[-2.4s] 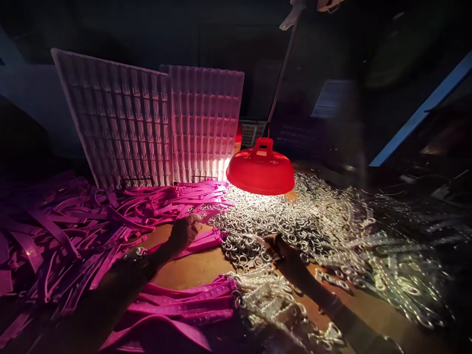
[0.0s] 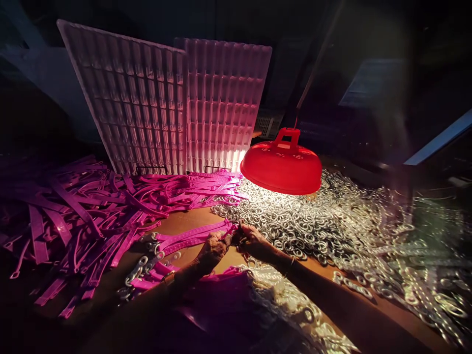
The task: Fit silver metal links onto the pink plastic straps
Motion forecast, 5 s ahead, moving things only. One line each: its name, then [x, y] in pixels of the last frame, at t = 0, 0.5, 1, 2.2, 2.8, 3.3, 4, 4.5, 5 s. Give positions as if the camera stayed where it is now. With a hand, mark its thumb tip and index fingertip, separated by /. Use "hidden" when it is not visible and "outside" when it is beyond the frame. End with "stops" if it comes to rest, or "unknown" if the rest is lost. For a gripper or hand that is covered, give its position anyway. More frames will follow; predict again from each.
pink plastic strap: [223, 239] [217, 245] [216, 244] [214, 254] [236, 332] [237, 326] [238, 350] outside outside
silver metal link: [240, 242] [240, 241] [250, 247] [235, 230] hidden hidden hidden hidden hidden
left hand: [236, 239]/[227, 244] [224, 235]/[223, 241] [220, 229]/[216, 229] [236, 226]/[225, 236] [257, 318]/[249, 342] [248, 314]/[248, 336] [251, 339]/outside outside outside
right hand: [235, 242]/[235, 239] [236, 224]/[237, 227] [240, 214]/[242, 218] [230, 233]/[228, 228] [261, 337]/[248, 342] [252, 320]/[245, 327] [253, 336]/[244, 330] outside unknown

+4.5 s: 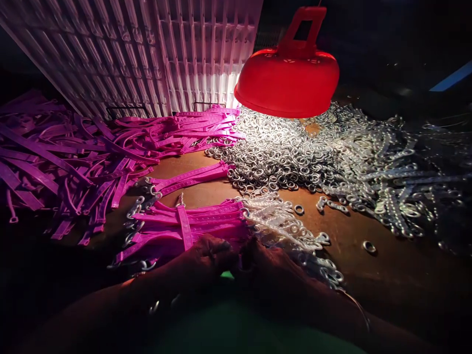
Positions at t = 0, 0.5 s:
left hand: [247, 257]/[232, 271] [247, 262]/[241, 280]

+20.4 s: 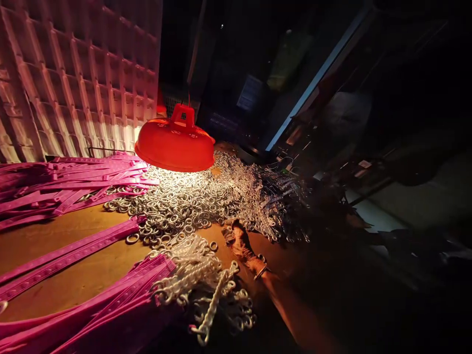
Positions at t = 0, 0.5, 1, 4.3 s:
pink plastic strap: [74, 252] [74, 252] [77, 253] [81, 279]
silver metal link: hidden hidden [217, 213] [130, 235]

